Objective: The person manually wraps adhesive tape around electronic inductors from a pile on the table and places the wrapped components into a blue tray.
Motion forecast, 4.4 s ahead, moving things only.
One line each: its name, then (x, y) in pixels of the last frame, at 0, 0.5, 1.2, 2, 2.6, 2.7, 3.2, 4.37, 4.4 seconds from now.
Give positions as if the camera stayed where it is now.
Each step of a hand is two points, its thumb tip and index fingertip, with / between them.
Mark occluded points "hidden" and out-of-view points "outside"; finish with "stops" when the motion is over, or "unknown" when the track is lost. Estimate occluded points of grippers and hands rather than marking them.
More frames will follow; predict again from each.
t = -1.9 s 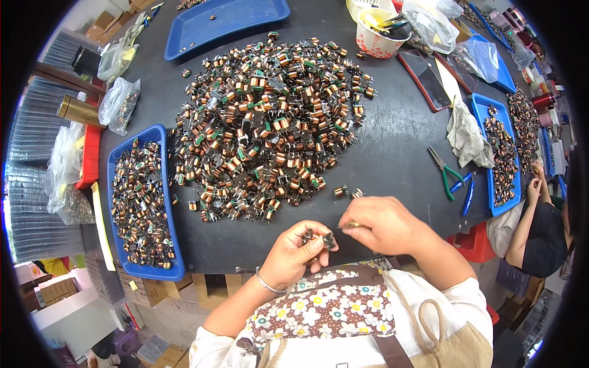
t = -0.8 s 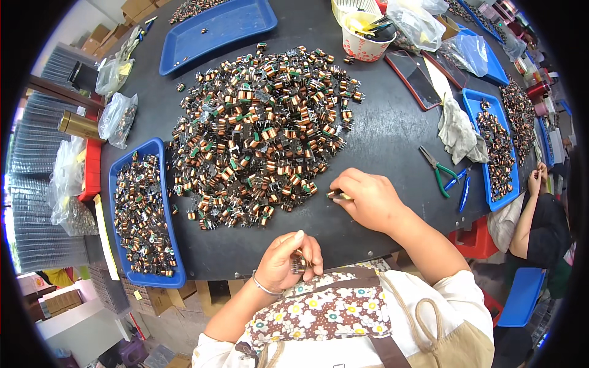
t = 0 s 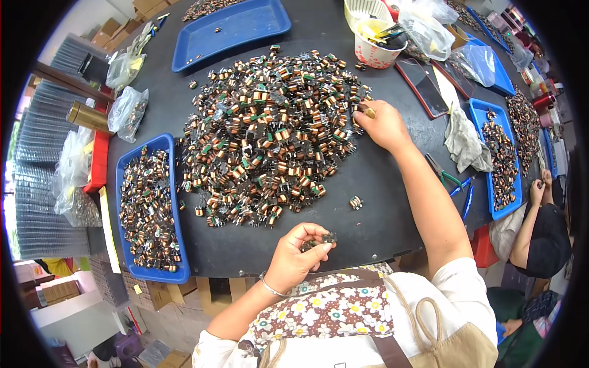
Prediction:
small flat brass blade: (367, 111) (368, 157) (347, 240) (347, 248) (348, 240) (347, 243) hidden (346, 259) (344, 259)
small bunch of copper inductors: (318, 242) (320, 243) (322, 246) (324, 251) (325, 250) (324, 250) (342, 236) (328, 272) (326, 273)
copper coil inductor: (329, 238) (331, 238) (333, 243) (335, 250) (336, 249) (335, 250) (342, 236) (337, 269) (335, 269)
left hand: (327, 244)/(324, 235) (329, 245)/(327, 235) (330, 248)/(330, 238) (330, 254)/(332, 245) (328, 254)/(333, 242) (328, 253)/(334, 241) (335, 235)/(345, 223) (330, 261)/(339, 254) (328, 261)/(338, 254)
right hand: (358, 116)/(362, 111) (357, 166)/(361, 153) (356, 244)/(353, 238) (364, 250)/(362, 246) (355, 245)/(351, 240) (354, 246)/(349, 241) (354, 228)/(350, 229) (353, 263)/(350, 260) (352, 263)/(349, 261)

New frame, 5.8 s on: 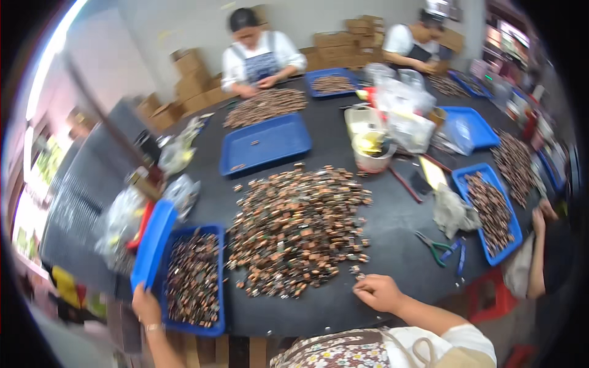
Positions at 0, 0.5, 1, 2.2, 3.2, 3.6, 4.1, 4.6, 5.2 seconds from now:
empty bright blue plastic tray: (154, 245) (278, 171) (392, 111) (387, 123) stops
small flat brass blade: hidden (368, 282) (373, 269) (354, 299) (356, 299) (356, 303) (360, 303) (352, 305) (342, 308)
copper coil inductor: (360, 277) (360, 277) (360, 277) (343, 300) (336, 303) (339, 305) (348, 304) (341, 301) (332, 315)
left hand: (146, 289)/(143, 283) (221, 232)/(226, 222) (377, 132)/(379, 111) (341, 305)/(344, 294) (334, 306)/(339, 299) (337, 310)/(341, 300) (345, 304)/(348, 297) (331, 301)/(338, 296) (324, 311)/(335, 307)
right hand: (358, 291)/(359, 287) (362, 286)/(362, 281) (365, 271)/(366, 268) (347, 305)/(345, 296) (348, 307)/(349, 298) (346, 310)/(347, 300) (349, 310)/(347, 295) (350, 295)/(346, 296) (343, 310)/(344, 309)

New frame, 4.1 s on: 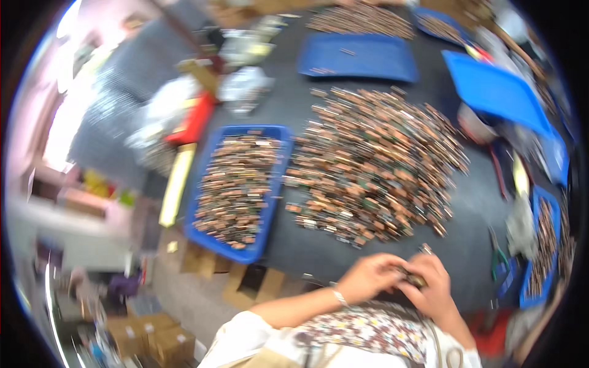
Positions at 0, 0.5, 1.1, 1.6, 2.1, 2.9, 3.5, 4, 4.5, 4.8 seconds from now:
small flat brass blade: (416, 280) (408, 279) (398, 279) (397, 283) (398, 285) (399, 288) (401, 286) (407, 290) stops
copper coil inductor: (401, 273) (399, 267) (382, 281) (385, 284) (386, 286) (387, 287) (387, 287) (388, 287) stops
left hand: (399, 273)/(403, 265) (390, 265)/(396, 260) (378, 274)/(389, 273) (381, 277)/(389, 276) unknown
right hand: (402, 282)/(408, 265) (409, 266)/(406, 264) (399, 281)/(399, 280) (398, 285)/(401, 283) (396, 292)/(404, 286) (395, 293)/(405, 291) (396, 291)/(405, 292) (398, 291)/(400, 294) (398, 294)/(403, 296) (398, 296)/(408, 295)

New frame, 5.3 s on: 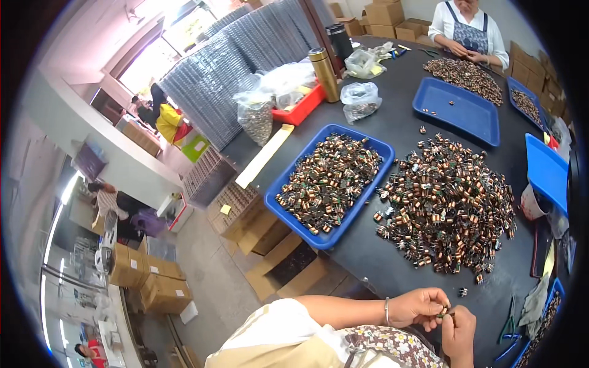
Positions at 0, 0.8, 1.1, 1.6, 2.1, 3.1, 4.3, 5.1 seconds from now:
small flat brass blade: (439, 319) (437, 317) (440, 321) (449, 321) (447, 320) (463, 303) (444, 321) (463, 304)
copper coil inductor: (443, 313) (429, 313) (429, 313) (434, 310) (432, 310) (430, 306) hidden hidden
copper coil inductor: (463, 293) (463, 293) (463, 293) (463, 293) (463, 293) (463, 292) (433, 307) (427, 300)
copper coil inductor: (480, 278) (480, 278) (480, 278) (480, 278) (480, 278) (480, 278) (480, 278) (461, 289)
left hand: (442, 305)/(446, 305) (426, 308)/(432, 306) (427, 306)/(434, 305) (430, 307)/(436, 303) (430, 308)/(438, 301) (432, 301)/(437, 300) (429, 309)/(435, 303) (427, 300)/(430, 296)
right hand: (446, 316)/(447, 323) (433, 319)/(431, 326) (435, 319)/(432, 325) (439, 318)/(441, 316) (436, 318)/(440, 315) (457, 301)/(463, 290) (433, 318)/(436, 314) (453, 303)/(459, 295)

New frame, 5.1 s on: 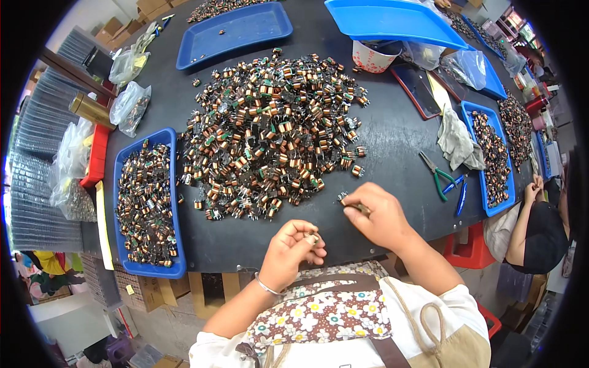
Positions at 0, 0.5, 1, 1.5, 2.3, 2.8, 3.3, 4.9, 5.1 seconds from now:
small flat brass blade: (362, 208) (367, 198) (364, 196) (348, 228) (346, 234) (360, 205) (343, 200) (346, 235) (347, 238)
copper coil inductor: (343, 198) (332, 221) (331, 221) (334, 232) (334, 234) (316, 229) hidden hidden hidden
copper coil inductor: hidden hidden (346, 194) (351, 198) (351, 198) (338, 212) (325, 226) (334, 238) (334, 240)
left hand: (314, 238)/(316, 229) (331, 230)/(331, 217) (332, 229)/(334, 218) (327, 234)/(336, 224) (325, 236)/(334, 227) (331, 233)/(333, 219) (329, 233)/(328, 223) (325, 235)/(335, 230) (326, 237)/(337, 231)
right hand: (348, 215)/(347, 204) (356, 196)/(350, 188) (359, 201)/(353, 185) (351, 232)/(346, 225) (351, 234)/(347, 228) (352, 213)/(353, 197) (339, 206)/(333, 194) (349, 238)/(348, 233) (349, 242)/(347, 235)

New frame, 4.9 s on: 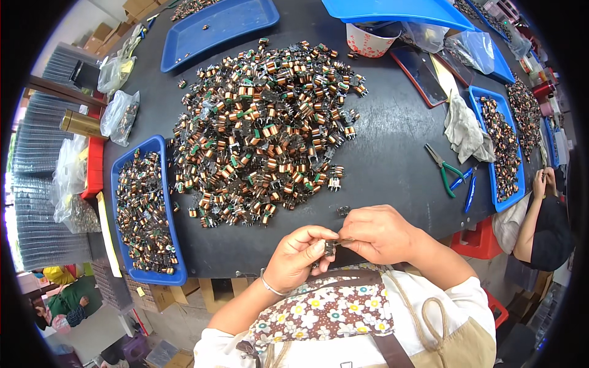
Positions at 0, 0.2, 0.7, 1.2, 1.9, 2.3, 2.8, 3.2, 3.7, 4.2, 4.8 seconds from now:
small flat brass blade: (344, 241) (345, 243) (348, 228) (355, 231) (352, 186) (368, 212) (360, 224) (359, 219) (348, 233) (346, 235) (349, 238)
copper coil inductor: (329, 247) (330, 249) (323, 247) (320, 245) (316, 243) (304, 240) (306, 242) (311, 235) (308, 235) (308, 236) (312, 238)
copper coil inductor: (343, 212) (343, 212) (343, 212) (338, 232) (328, 238) (319, 234) (320, 234) (322, 235) hidden hidden hidden
copper coil inductor: hidden hidden hidden hidden (336, 188) (343, 217) (336, 231) (333, 235) (328, 239) (329, 239) (331, 247)
left hand: (321, 242)/(332, 235) (322, 244)/(334, 237) (312, 242)/(328, 234) (319, 232)/(327, 226) (333, 248)/(329, 235) (327, 240)/(320, 230) (329, 241)/(323, 228) (328, 241)/(326, 230) (324, 240)/(326, 233) (324, 240)/(328, 234) (325, 246)/(328, 235)
right hand: (347, 243)/(346, 238) (348, 248)/(345, 240) (345, 233)/(343, 225) (342, 241)/(334, 222) (351, 191)/(343, 175) (352, 218)/(340, 207) (339, 238)/(334, 224) (347, 230)/(341, 212) (356, 228)/(350, 224) (349, 236)/(350, 231) (352, 241)/(352, 235)

